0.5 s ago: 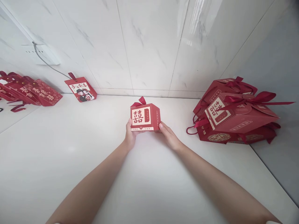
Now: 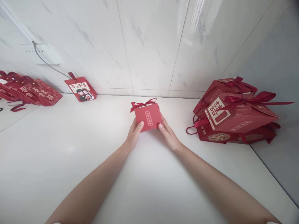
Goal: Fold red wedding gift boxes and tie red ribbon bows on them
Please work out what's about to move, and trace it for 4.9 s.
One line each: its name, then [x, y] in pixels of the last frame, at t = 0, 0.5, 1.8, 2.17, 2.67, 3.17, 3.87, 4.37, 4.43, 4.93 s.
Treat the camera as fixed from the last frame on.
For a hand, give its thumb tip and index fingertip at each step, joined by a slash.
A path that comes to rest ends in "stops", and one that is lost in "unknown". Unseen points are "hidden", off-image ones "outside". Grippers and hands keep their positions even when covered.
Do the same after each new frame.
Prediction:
red gift box with ribbon bow and white label: [148, 116] [148, 119] [155, 115] [148, 114] [150, 116] [155, 118] [160, 121] [162, 120] stops
left hand: [143, 122]/[143, 112] [136, 120]/[145, 116] [147, 127]/[142, 113] [138, 120]/[138, 114] [137, 118]/[145, 113] unknown
right hand: [159, 124]/[159, 111] [160, 126]/[159, 112] [153, 131]/[169, 109] [156, 129]/[164, 111] [158, 126]/[161, 112] [167, 121]/[159, 116] [171, 120]/[168, 136] [171, 119]/[166, 131] [171, 119]/[165, 130] [171, 119]/[166, 128]

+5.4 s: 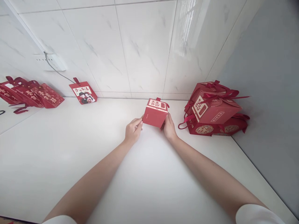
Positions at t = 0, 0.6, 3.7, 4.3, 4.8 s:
red gift box with ribbon bow and white label: [156, 113] [146, 119] [150, 120] stops
left hand: [143, 122]/[145, 116] [137, 116]/[142, 112] [130, 114]/[137, 111] [152, 126]/[153, 113] [154, 127]/[155, 116]
right hand: [167, 113]/[162, 111] [154, 122]/[155, 112] [156, 114]/[159, 104] [159, 112]/[160, 109] [167, 115]/[168, 101]

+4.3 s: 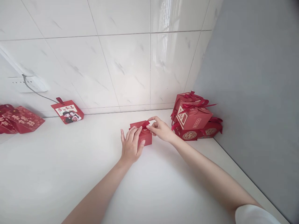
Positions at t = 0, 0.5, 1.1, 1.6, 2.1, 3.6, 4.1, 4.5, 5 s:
red gift box with ribbon bow and white label: [142, 133] [142, 135] [135, 140] [135, 134] [133, 137] [134, 128] stops
left hand: [143, 140]/[143, 127] [145, 141]/[145, 130] [137, 142]/[137, 133] [136, 138]/[136, 130] [121, 133]/[119, 128] [135, 139]/[127, 123] [136, 138]/[128, 124] stops
right hand: [147, 126]/[149, 123] [156, 128]/[156, 114] [160, 126]/[167, 114] [192, 139]/[210, 121] [144, 125]/[145, 129] [154, 120]/[151, 113] [205, 113]/[201, 110] [201, 118]/[195, 113] [251, 86]/[221, 89]

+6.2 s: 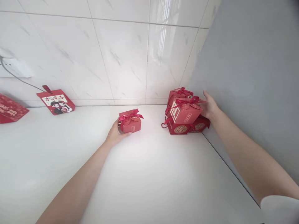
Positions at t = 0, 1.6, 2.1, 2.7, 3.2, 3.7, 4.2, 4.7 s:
red gift box with ribbon bow and white label: [130, 122] [130, 121] [129, 120] [101, 117] [95, 120] [96, 120] [94, 121] [90, 120]
red gift box with bow and white label: [185, 112] [184, 112] [164, 112] [126, 111] [113, 113] [115, 102] stops
dark red gift box with gold emblem: [179, 128] [177, 128] [160, 129] [129, 128] [118, 130] [119, 131] [118, 132] [119, 116]
dark red gift box with gold emblem: [199, 125] [199, 123] [180, 123] [145, 119] [134, 118] stops
left hand: [131, 132]/[123, 118] [131, 131]/[124, 118] [129, 130]/[120, 117] [112, 123]/[91, 121] [107, 125]/[87, 123] stops
right hand: [203, 90]/[192, 99] [200, 109]/[199, 115] [183, 133]/[183, 114] [145, 129]/[152, 111] [134, 122]/[128, 109] [160, 108]/[138, 108] [125, 133]/[128, 140] [124, 139]/[122, 131]

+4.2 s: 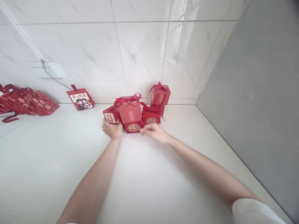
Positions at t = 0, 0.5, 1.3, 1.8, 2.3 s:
red gift box with ribbon bow and white label: [112, 116] [109, 114] [103, 112] [113, 112] [154, 129]
dark red gift box with gold emblem: [133, 127] [134, 113] stops
right hand: [141, 128]/[143, 136] [139, 135]/[137, 127] [184, 132]/[184, 118] [205, 117]/[187, 110] [251, 101]/[206, 92]

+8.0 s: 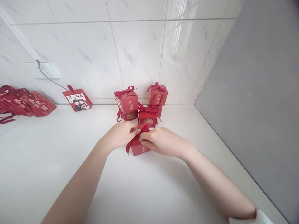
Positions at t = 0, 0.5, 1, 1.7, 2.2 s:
red gift box with ribbon bow and white label: [140, 142] [142, 142] [139, 147] [134, 154] [134, 154]
left hand: [141, 129]/[134, 138] [133, 129]/[130, 133] unknown
right hand: [145, 141]/[148, 148] [162, 146]/[166, 148] [147, 150]/[155, 156] [147, 149]/[152, 155] [153, 155]/[153, 156]

